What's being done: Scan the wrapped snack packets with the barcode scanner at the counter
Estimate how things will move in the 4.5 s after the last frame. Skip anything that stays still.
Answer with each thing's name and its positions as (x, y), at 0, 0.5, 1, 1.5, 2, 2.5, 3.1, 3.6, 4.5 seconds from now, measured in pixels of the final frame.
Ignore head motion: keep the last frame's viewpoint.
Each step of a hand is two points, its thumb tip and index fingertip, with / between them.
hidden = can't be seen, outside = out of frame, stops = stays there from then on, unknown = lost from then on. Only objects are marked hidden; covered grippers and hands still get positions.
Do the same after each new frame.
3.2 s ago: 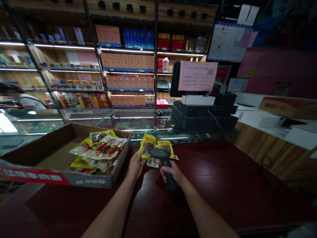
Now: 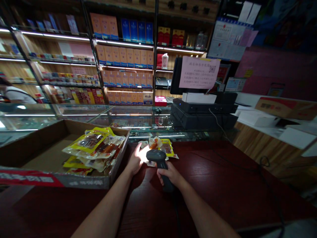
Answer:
black handheld barcode scanner: (161, 165) (163, 161) (144, 151) (145, 155) (174, 156) (168, 161) (166, 163) (166, 163) (138, 152)
clear-wrapped meat snack: (148, 149) (149, 146) (101, 138) (105, 139) (105, 139) (105, 139) (105, 139) (105, 139) hidden
clear-wrapped meat snack: hidden hidden hidden hidden (151, 150) (150, 151) (150, 148) (150, 147) (86, 137)
left hand: (149, 155)/(142, 142) (145, 153)/(144, 141) (98, 143)/(99, 139) (107, 144)/(107, 138) (155, 155)/(150, 159) (146, 151)/(143, 150) (149, 154)/(146, 151) (148, 155)/(146, 153) (88, 139)/(84, 140)
right hand: (157, 170)/(156, 166) (160, 164)/(157, 161) (139, 156)/(136, 152) (140, 160)/(139, 154) (171, 158)/(169, 156) (163, 165)/(161, 161) (162, 167)/(160, 162) (162, 167)/(160, 164) (133, 159)/(131, 153)

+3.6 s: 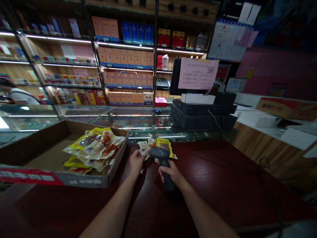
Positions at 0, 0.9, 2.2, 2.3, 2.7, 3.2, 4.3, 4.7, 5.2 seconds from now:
black handheld barcode scanner: (164, 163) (136, 152) (172, 155) (170, 155) (167, 158) (167, 158) (130, 152) (138, 155) (170, 155)
yellow snack packet: (165, 145) (165, 145) (161, 147) (157, 146) (149, 139) (148, 139) (90, 135) (62, 157) (62, 157)
clear-wrapped meat snack: (149, 147) (86, 137) (95, 143) (95, 143) (95, 143) (95, 143) hidden hidden hidden
left hand: (146, 155)/(145, 153) (88, 139)/(84, 140) (158, 152)/(156, 156) (155, 150)/(152, 154) (148, 147)/(144, 152) (148, 148)/(144, 152) (77, 138)/(76, 140) (89, 137)/(85, 132) (149, 150)/(144, 153)
right hand: (160, 167)/(158, 164) (131, 159)/(129, 153) (167, 157)/(167, 155) (166, 158)/(165, 155) (163, 161)/(162, 158) (163, 161)/(162, 159) (124, 157)/(123, 152) (132, 159)/(131, 153) (167, 156)/(165, 155)

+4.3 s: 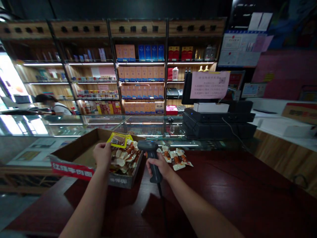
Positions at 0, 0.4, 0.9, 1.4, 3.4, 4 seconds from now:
black handheld barcode scanner: (152, 155) (158, 159) (186, 162) (185, 161) (148, 157) (179, 158)
yellow snack packet: (119, 140) (102, 157) stops
clear-wrapped meat snack: (167, 155) (167, 155) (166, 154) (161, 150) (109, 146) (105, 161)
left hand: (110, 142)/(109, 144) (121, 142)/(118, 138) (165, 157)/(160, 159) (153, 153)/(151, 154) (108, 149)/(106, 146) (151, 152)/(152, 149)
right hand: (148, 159)/(146, 156) (155, 162)/(152, 157) (183, 162)/(181, 161) (182, 162)/(181, 162) (144, 160)/(143, 157) (175, 159)/(174, 157)

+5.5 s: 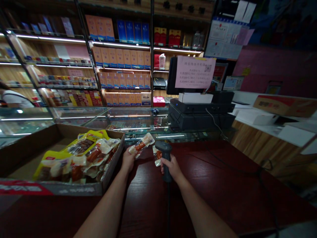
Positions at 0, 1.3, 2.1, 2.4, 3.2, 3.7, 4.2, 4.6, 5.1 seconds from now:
black handheld barcode scanner: (165, 155) (116, 159) (171, 155) (173, 155) (166, 160) (166, 160) (163, 158) (133, 156) (127, 157)
clear-wrapped meat snack: (141, 145) (47, 161) (58, 161) (58, 161) (58, 161) (58, 161) hidden hidden hidden
clear-wrapped meat snack: (158, 155) (158, 155) (158, 155) (160, 152) (142, 154) (142, 155) (139, 148) (89, 142) (100, 159)
left hand: (139, 150)/(135, 146) (70, 151)/(60, 143) (150, 151)/(149, 148) (163, 153)/(155, 149) (145, 158)/(141, 154) (146, 158)/(141, 155) (142, 151)/(138, 148) (96, 144)/(90, 140) (98, 149)/(94, 147)
right hand: (161, 157)/(161, 156) (107, 166)/(109, 161) (167, 154)/(166, 153) (169, 156)/(169, 156) (161, 164)/(161, 160) (161, 163)/(161, 160) (158, 160)/(158, 157) (126, 160)/(126, 155) (120, 162)/(120, 157)

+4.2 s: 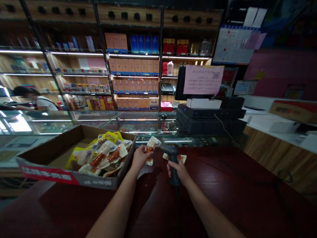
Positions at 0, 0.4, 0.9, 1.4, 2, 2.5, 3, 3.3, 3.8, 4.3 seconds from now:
black handheld barcode scanner: (172, 159) (147, 155) (141, 156) (180, 157) (179, 158) (175, 162) (175, 163) (175, 159) (141, 150) (139, 150)
clear-wrapped meat snack: (150, 149) (110, 140) (118, 157) stops
clear-wrapped meat snack: (179, 158) (179, 158) (179, 158) (179, 158) (169, 155) (162, 153) (161, 153) (157, 152) (98, 144) (97, 147)
left hand: (152, 152)/(149, 150) (115, 143)/(109, 140) (116, 148)/(112, 146) (161, 154)/(158, 154) (163, 152)/(157, 156) (159, 155)/(154, 159) (158, 154)/(153, 158) (153, 148)/(149, 154) (98, 143)/(93, 148) (94, 150)/(84, 154)
right hand: (168, 161)/(168, 159) (141, 158)/(140, 154) (135, 159)/(135, 155) (176, 157)/(174, 155) (175, 160)/(173, 157) (171, 165)/(170, 163) (171, 165)/(169, 161) (171, 160)/(169, 158) (137, 153)/(136, 150) (134, 153)/(133, 150)

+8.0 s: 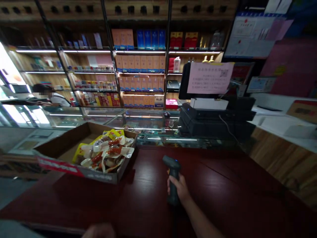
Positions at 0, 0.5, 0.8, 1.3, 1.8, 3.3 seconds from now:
black handheld barcode scanner: (173, 175) (176, 187) (175, 186) (181, 204) (171, 184) (197, 164)
clear-wrapped meat snack: (117, 151) (121, 154) (138, 156) (149, 180) (141, 170) (179, 153)
left hand: (115, 213)/(117, 204) (121, 153)/(122, 153) (140, 160)/(141, 156) (148, 185)/(145, 176) (143, 175)/(139, 170) (182, 155)/(179, 154)
right hand: (170, 175)/(169, 173) (171, 189)/(171, 185) (171, 189)/(171, 184) (172, 210)/(175, 201) (163, 190)/(165, 183) (194, 164)/(193, 162)

